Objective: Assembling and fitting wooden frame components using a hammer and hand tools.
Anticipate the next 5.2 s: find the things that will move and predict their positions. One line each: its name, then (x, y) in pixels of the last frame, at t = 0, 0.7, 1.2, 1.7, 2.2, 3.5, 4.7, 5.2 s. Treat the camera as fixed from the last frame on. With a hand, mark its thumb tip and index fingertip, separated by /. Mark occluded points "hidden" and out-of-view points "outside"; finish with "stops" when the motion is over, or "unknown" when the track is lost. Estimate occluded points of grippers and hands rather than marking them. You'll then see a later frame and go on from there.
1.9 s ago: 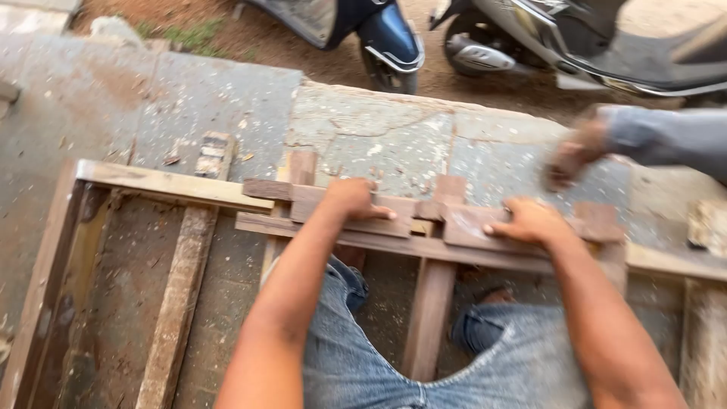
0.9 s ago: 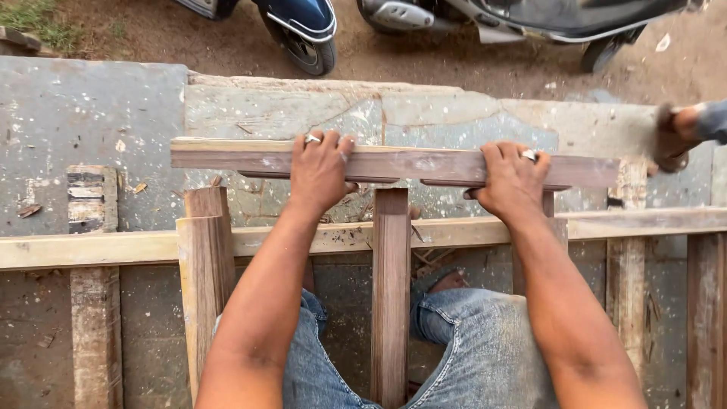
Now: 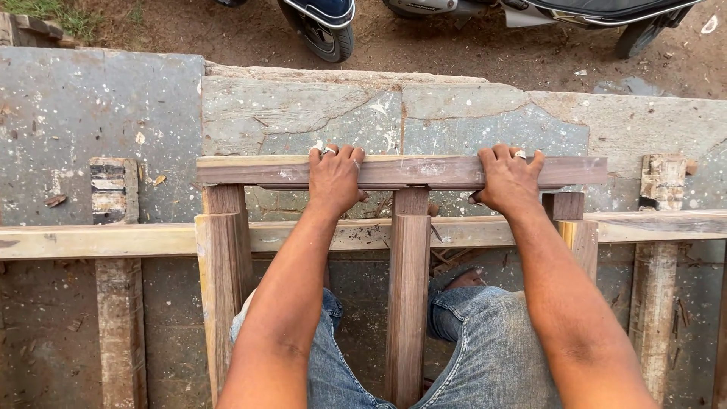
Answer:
short wooden rail with mortises: (402, 172) (423, 180) (394, 176) (423, 172) (424, 167) (394, 177) (394, 197) (402, 199)
wooden post with tenon and yellow edge: (574, 256) (574, 256) (574, 256) (574, 256) (574, 256) (572, 348) (576, 357) (573, 330)
wooden post with tenon and yellow edge: (225, 307) (225, 307) (225, 307) (222, 305) (235, 288) (276, 243) stops
left hand: (364, 201)/(358, 156) (362, 202)/(360, 162) (253, 229)/(187, 199) (255, 265)/(214, 259) (276, 264)/(234, 252) (363, 202)/(374, 162) (431, 220)/(432, 182) (432, 211)/(409, 172)
right hand: (470, 203)/(480, 157) (463, 209)/(478, 172) (470, 195)/(469, 163) (474, 200)/(484, 167) (469, 197)/(478, 161) (527, 307)/(561, 300) (527, 310)/(571, 303) (434, 283)/(435, 267)

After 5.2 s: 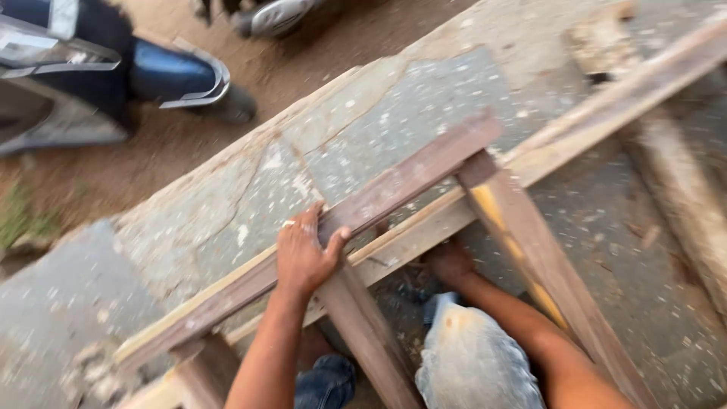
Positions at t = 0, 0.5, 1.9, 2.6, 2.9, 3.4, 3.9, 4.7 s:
short wooden rail with mortises: (318, 236) (337, 201) (306, 217) (300, 228) (295, 230) (298, 230) (295, 233) (306, 233)
wooden post with tenon and yellow edge: (551, 284) (551, 284) (551, 284) (551, 284) (551, 284) (551, 284) (551, 284) (570, 340)
metal hammer with wooden handle: hidden (448, 280) (366, 21) (458, 98) (496, 56) (472, 115) (481, 110) (551, 299)
left hand: (351, 233)/(316, 204) (355, 264)/(305, 198) (354, 253)/(304, 198) (372, 233)/(331, 184) (369, 203)/(364, 176) (373, 215)/(363, 185) (379, 217)/(362, 181) (379, 219)/(350, 171)
right hand: (435, 269)/(429, 252) (447, 267)/(448, 259) (429, 43)/(420, 38) (489, 85)/(488, 81) (545, 51)/(531, 47) (497, 99)/(503, 85) (512, 107)/(528, 107) (543, 347)/(567, 351)

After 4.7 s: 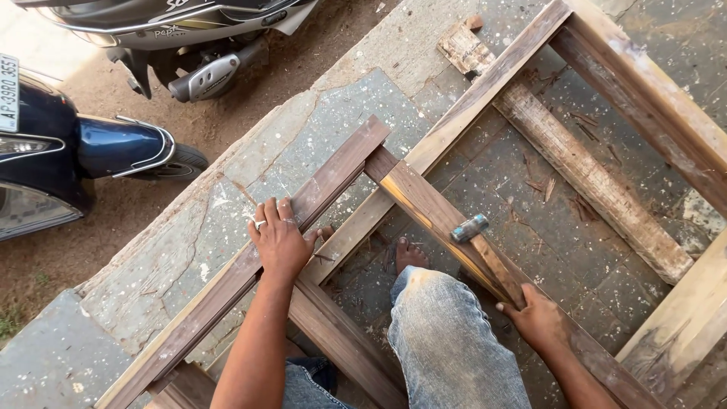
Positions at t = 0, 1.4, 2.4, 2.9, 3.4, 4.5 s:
short wooden rail with mortises: (252, 261) (257, 248) (289, 149) stops
wooden post with tenon and yellow edge: (517, 293) (545, 265) (449, 112) (429, 97) (439, 107) (392, 145)
metal hammer with wooden handle: (494, 264) (578, 234) hidden hidden hidden hidden
left hand: (320, 233)/(282, 198) (321, 254)/(292, 211) (470, 153)/(414, 168) (461, 146)/(415, 156) (457, 152)/(413, 160) (405, 272)/(407, 276)
right hand: (498, 307)/(520, 305) (564, 269)/(593, 270) unknown

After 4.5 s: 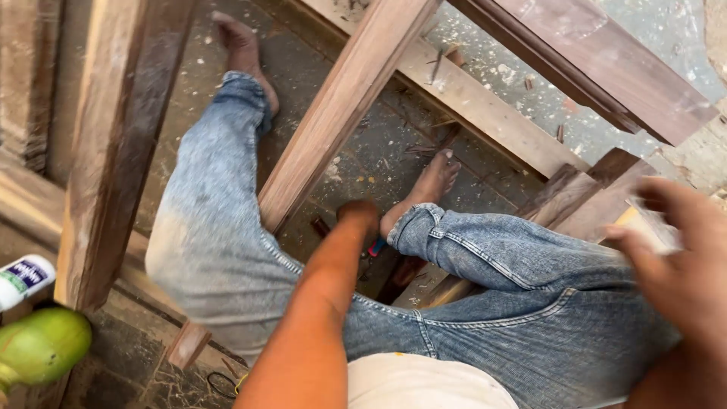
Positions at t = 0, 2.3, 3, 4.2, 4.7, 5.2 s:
wooden post with tenon and yellow edge: (557, 216) (520, 205) (547, 200) hidden (618, 237) (618, 237)
chisel with red and blue handle: (374, 248) hidden (308, 197) hidden (661, 132) (655, 151)
dark wooden mallet: (400, 278) (400, 278) (400, 278) (718, 73) outside (681, 316)
left hand: (365, 223)/(360, 225) (316, 269)/(304, 263) (329, 207)/(300, 190) unknown
right hand: (608, 229)/(647, 191) (506, 215)/(527, 184) (518, 210)/(538, 177) (576, 287)/(677, 189) (690, 375)/(722, 330) (655, 355)/(678, 313)

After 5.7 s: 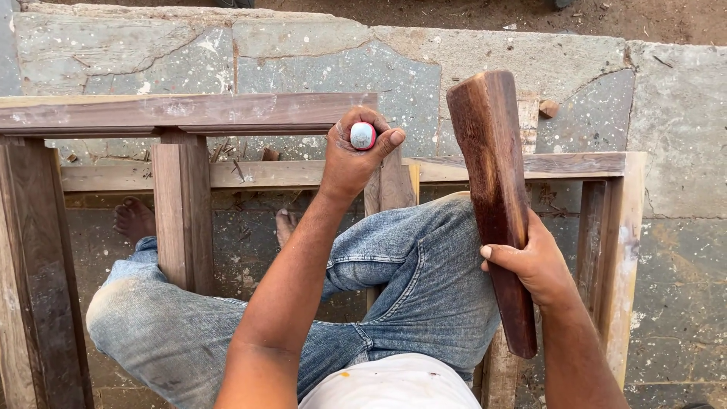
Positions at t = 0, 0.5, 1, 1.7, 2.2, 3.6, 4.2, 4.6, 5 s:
chisel with red and blue handle: (362, 137) (357, 145) (362, 142) (375, 112) hidden (368, 113) (375, 122) (380, 132) (374, 129)
dark wooden mallet: (498, 210) (496, 209) (492, 210) (471, 115) (371, 102) (424, 91) (409, 89) (393, 75) (387, 72)
left hand: (401, 137)/(385, 134) (397, 145)/(382, 141) (399, 142)/(383, 137) (414, 113)/(398, 107) (404, 110)/(401, 108) (403, 115)/(398, 102) (409, 124)/(404, 111) (411, 135)/(407, 121) (408, 130)/(404, 119)
right hand: (484, 248)/(493, 210) (483, 245)/(492, 207) (480, 246)/(489, 207) (488, 224)/(529, 146) (433, 191)/(403, 100) (459, 211)/(485, 103) (453, 214)/(475, 103) (459, 216)/(489, 93) (457, 218)/(485, 98)

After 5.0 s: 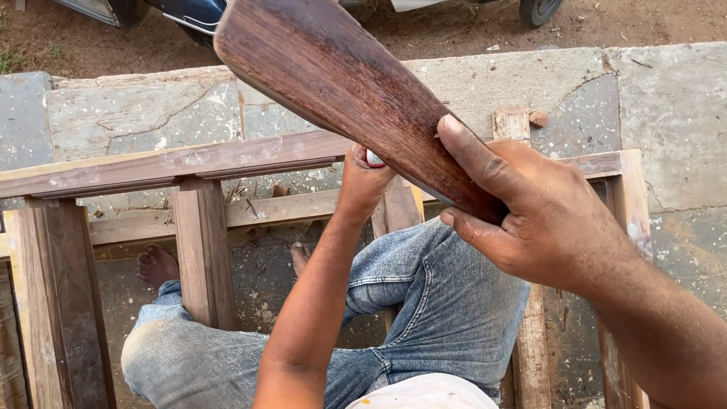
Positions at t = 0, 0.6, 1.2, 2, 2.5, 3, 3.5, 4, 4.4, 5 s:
chisel with red and blue handle: (374, 158) (393, 159) (410, 159) (445, 193) (448, 155) (438, 143) (452, 138) (452, 132) (449, 136) (450, 155)
dark wooden mallet: (381, 108) (354, 110) (444, 97) (528, 186) (572, 150) (503, 131) (531, 103) (499, 111) (519, 117) (575, 101)
left hand: (405, 156)/(400, 146) (413, 163)/(409, 153) (439, 162)/(427, 162) (500, 206)/(486, 195) (503, 151)/(483, 145) (495, 134)/(480, 126) (496, 126)/(479, 118) (500, 125)/(487, 118) (496, 133)/(486, 132) (492, 144)/(477, 138)
right hand: (450, 222)/(452, 117) (431, 213)/(402, 124) (474, 172)/(485, 90) (508, 224)/(527, 169) (552, 208)/(576, 139) (525, 199)/(546, 109) (542, 179)/(554, 100) (486, 204)/(521, 106) (532, 204)/(546, 120) (566, 199)/(590, 109)

